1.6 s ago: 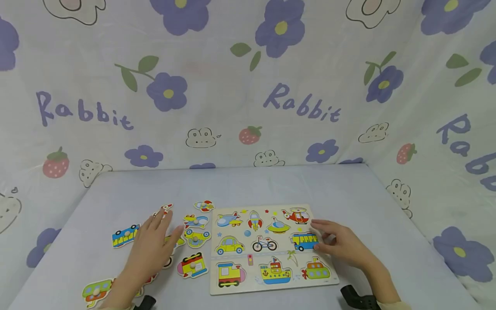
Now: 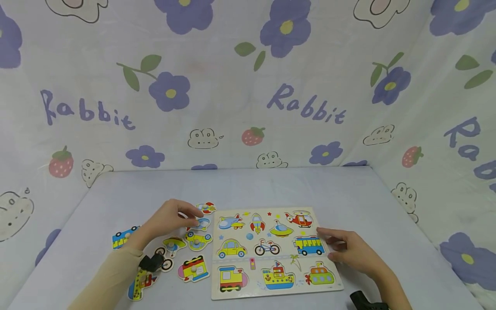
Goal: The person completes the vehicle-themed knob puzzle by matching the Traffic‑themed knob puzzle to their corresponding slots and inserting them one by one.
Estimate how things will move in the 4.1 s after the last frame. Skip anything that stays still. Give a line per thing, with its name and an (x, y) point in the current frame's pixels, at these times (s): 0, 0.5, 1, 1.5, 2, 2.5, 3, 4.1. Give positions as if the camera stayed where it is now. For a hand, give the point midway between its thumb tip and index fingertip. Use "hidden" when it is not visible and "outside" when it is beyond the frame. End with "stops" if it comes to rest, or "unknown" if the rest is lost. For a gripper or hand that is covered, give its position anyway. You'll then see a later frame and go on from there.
airplane puzzle piece: (199, 222) (201, 223) (201, 223) (199, 222) (202, 216) (207, 217) (216, 219) (232, 225)
left hand: (209, 214) (209, 218) (209, 219) (207, 217) (212, 211) (217, 207) (223, 205) (235, 213)

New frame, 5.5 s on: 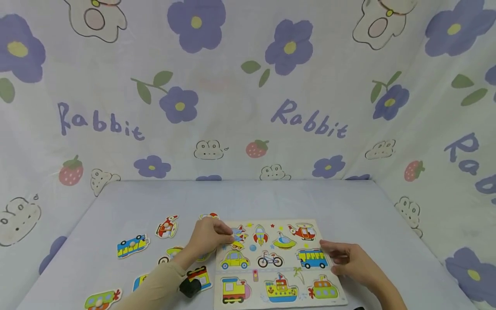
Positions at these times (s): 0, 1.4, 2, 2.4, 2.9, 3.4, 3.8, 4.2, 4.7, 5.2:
left hand: (239, 228) (240, 223) (239, 224) (239, 225) (238, 223) (218, 209) (187, 216) (195, 216) (206, 200) (214, 203)

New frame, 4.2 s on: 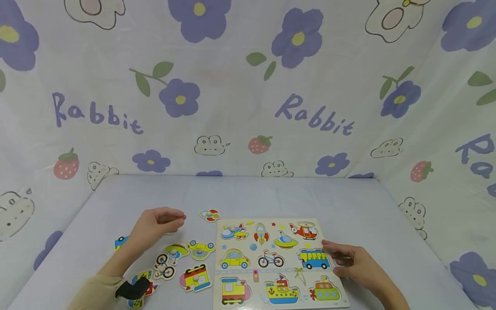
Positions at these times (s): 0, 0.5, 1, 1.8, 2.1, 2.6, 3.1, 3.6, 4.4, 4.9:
left hand: (195, 214) (206, 197) (215, 199) (217, 202) stops

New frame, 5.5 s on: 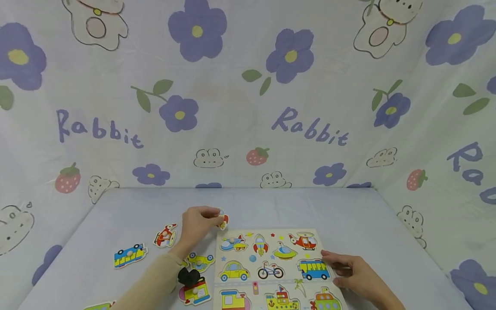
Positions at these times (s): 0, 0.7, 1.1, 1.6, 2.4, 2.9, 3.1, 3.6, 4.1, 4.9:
rocket puzzle piece: (222, 220) (243, 232) (257, 241) (260, 246) stops
left hand: (229, 209) (249, 222) (261, 228) (265, 233) (266, 233) (265, 233) (265, 233) (265, 233) (265, 233) (206, 231)

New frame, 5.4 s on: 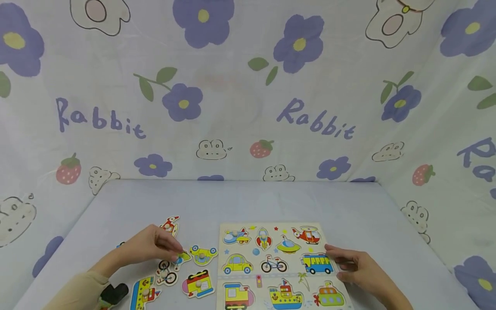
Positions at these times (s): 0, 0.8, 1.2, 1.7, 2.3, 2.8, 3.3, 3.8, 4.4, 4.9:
yellow and blue flying saucer puzzle piece: (181, 256) (180, 257) (180, 257) (179, 244) (197, 236) (232, 234) (264, 236) (281, 242) (282, 247) (283, 246)
left hand: (191, 245) (188, 247) (189, 247) (188, 237) (205, 230) (240, 226) (269, 225) (283, 229) (281, 234) (284, 235)

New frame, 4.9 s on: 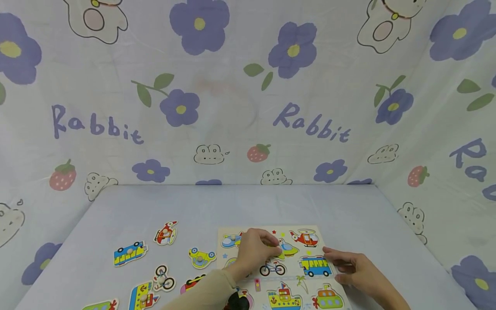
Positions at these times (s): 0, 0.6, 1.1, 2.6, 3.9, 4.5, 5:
left hand: (282, 238) (285, 237) (290, 237) (289, 237) (289, 237) (282, 235) (235, 231)

